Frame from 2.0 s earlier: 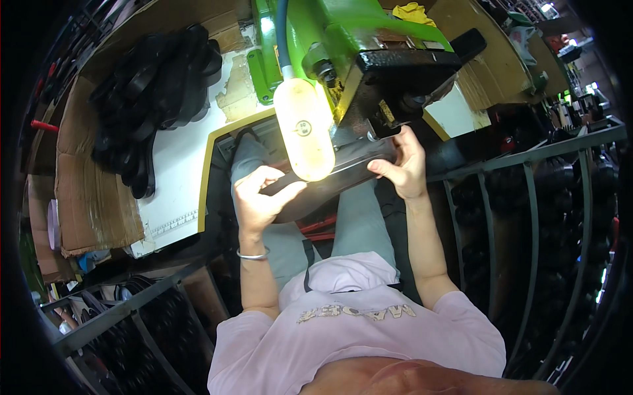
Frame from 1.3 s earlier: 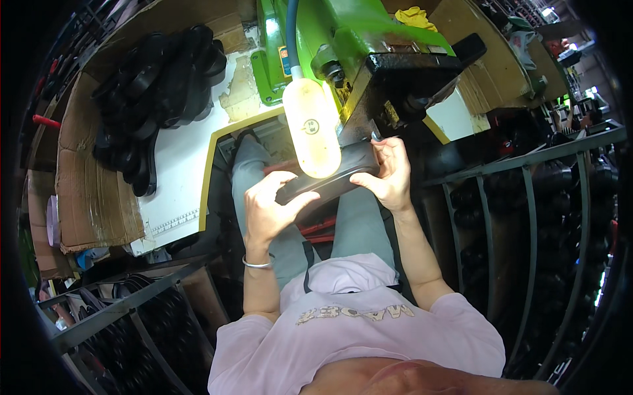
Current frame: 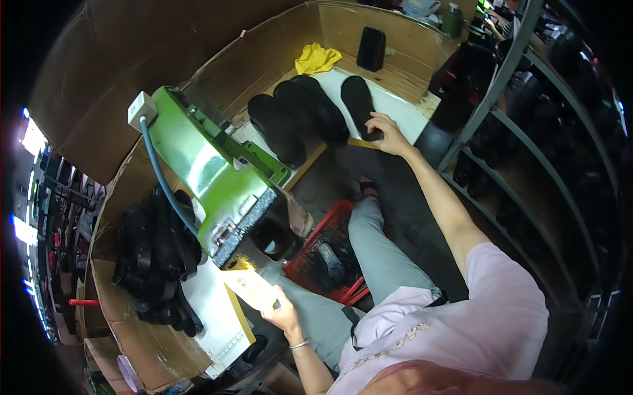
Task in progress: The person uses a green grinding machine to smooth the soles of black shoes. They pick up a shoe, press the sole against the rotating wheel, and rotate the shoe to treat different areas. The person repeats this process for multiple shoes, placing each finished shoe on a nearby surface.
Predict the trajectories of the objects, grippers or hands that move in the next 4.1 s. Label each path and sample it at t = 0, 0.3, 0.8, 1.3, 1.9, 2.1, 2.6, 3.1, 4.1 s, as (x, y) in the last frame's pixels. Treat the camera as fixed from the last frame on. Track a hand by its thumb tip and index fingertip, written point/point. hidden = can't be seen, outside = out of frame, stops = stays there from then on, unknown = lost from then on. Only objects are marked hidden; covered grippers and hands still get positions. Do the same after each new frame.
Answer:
black shoe sole: (360, 106) (357, 106) (345, 105) (354, 151) stops
black shoe sole: hidden hidden hidden (176, 251) (335, 288) (342, 266) (344, 257) (354, 222) (331, 242)
left hand: (274, 287)/(275, 290) (255, 274)/(251, 275) (222, 291)/(221, 294) (190, 264)/(177, 264) (320, 305)/(306, 294) (345, 270)/(333, 263) (334, 264)/(320, 254) (335, 262)/(315, 252) (316, 281)/(293, 271)
right hand: (375, 140)/(371, 132) (375, 143)/(373, 136) (380, 130)/(377, 127) (369, 213)/(364, 206) (367, 281)/(355, 270) (368, 288)/(357, 280) (373, 286)/(361, 276) (386, 174)/(383, 156) (356, 177)/(354, 154)

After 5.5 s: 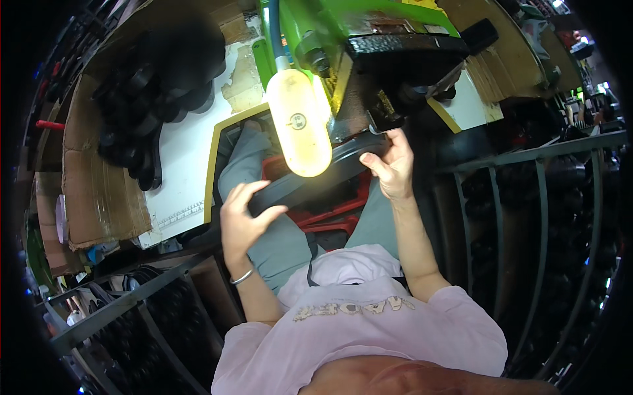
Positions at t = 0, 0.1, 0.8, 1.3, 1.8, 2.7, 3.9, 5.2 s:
black shoe sole: (318, 178) (338, 168) (330, 169) (318, 176) (321, 182) (352, 170) (349, 164) (396, 137)
left hand: (285, 208)/(265, 189) (319, 196)/(292, 172) (329, 179)/(304, 162) (314, 171)/(298, 169) (317, 184)/(308, 178) (351, 158)/(341, 159) (278, 172)/(281, 172) (352, 152)/(337, 153)
right hand: (361, 157)/(374, 136) (376, 153)/(391, 134) (373, 148)/(383, 133) (358, 152)/(370, 138) (332, 166)/(344, 146) (346, 198)/(346, 172) (402, 162)/(412, 133) (440, 124)/(451, 96)

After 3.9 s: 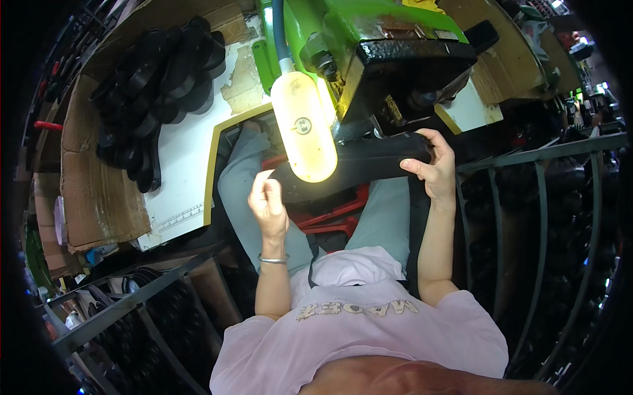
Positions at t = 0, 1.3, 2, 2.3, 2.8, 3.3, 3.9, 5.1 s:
black shoe sole: (351, 166) (398, 140) (392, 142) (372, 157) (367, 156) (353, 165) (354, 168) (329, 183)
left hand: (279, 174)/(282, 174) (354, 154)/(339, 155) (347, 161)/(333, 163) (328, 172)/(318, 164) (339, 177)/(323, 168) (323, 178)/(310, 169) (326, 175)/(326, 172) (322, 191)/(303, 179)
right hand: (404, 164)/(414, 135) (442, 127)/(453, 98) (428, 133)/(438, 99) (410, 137)/(419, 99) (397, 154)/(411, 111) (381, 156)/(395, 112) (386, 174)/(399, 128) (340, 178)/(368, 140)

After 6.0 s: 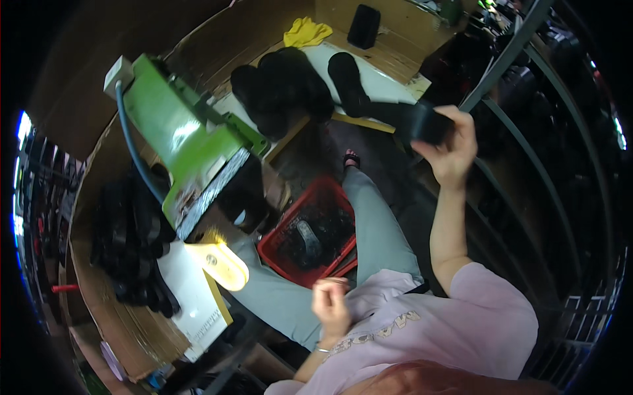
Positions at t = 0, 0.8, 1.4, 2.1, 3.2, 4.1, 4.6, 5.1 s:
black shoe sole: (404, 118) (349, 103) hidden hidden hidden hidden hidden hidden
black shoe sole: hidden (110, 227) (111, 238) (286, 286) (315, 254) (324, 188) (294, 232) (279, 260)
left hand: (336, 283)/(339, 289) (127, 243)/(111, 232) (126, 251)/(114, 260) (309, 287)/(287, 276) (302, 271)/(283, 255) (305, 233)/(285, 228) (273, 266)/(255, 258) (262, 293)/(245, 285)
right hand: (409, 144)/(438, 114) (366, 146)/(365, 129) (319, 232)/(314, 219) (293, 282)/(284, 269) (360, 227)/(358, 225) (359, 129)/(356, 101) (334, 174)/(332, 144) (320, 204)/(315, 176)

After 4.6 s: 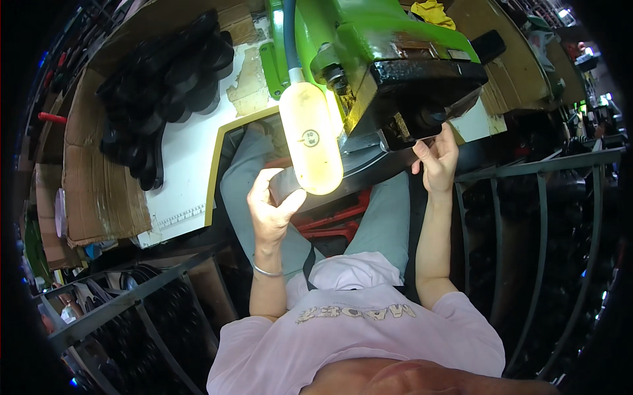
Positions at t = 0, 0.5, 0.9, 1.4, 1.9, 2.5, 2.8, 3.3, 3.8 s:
black shoe sole: (354, 170) (321, 188) (372, 161) (348, 177) (357, 166) (328, 179) (325, 187) (341, 183) (339, 183)
left hand: (305, 191)/(288, 174) (274, 214)/(258, 196) (346, 185)/(325, 164) (304, 206)/(289, 186) (349, 175)/(323, 159) (311, 193)/(293, 183) (337, 194)/(324, 178) (340, 177)/(327, 182) (345, 173)/(328, 175)
right hand: (414, 142)/(424, 117) (380, 160)/(390, 133) (433, 117)/(437, 97) (409, 151)/(416, 127) (399, 141)/(404, 125) (358, 165)/(370, 145) (356, 170)/(370, 149) (367, 166)/(383, 150) (369, 169)/(388, 155)

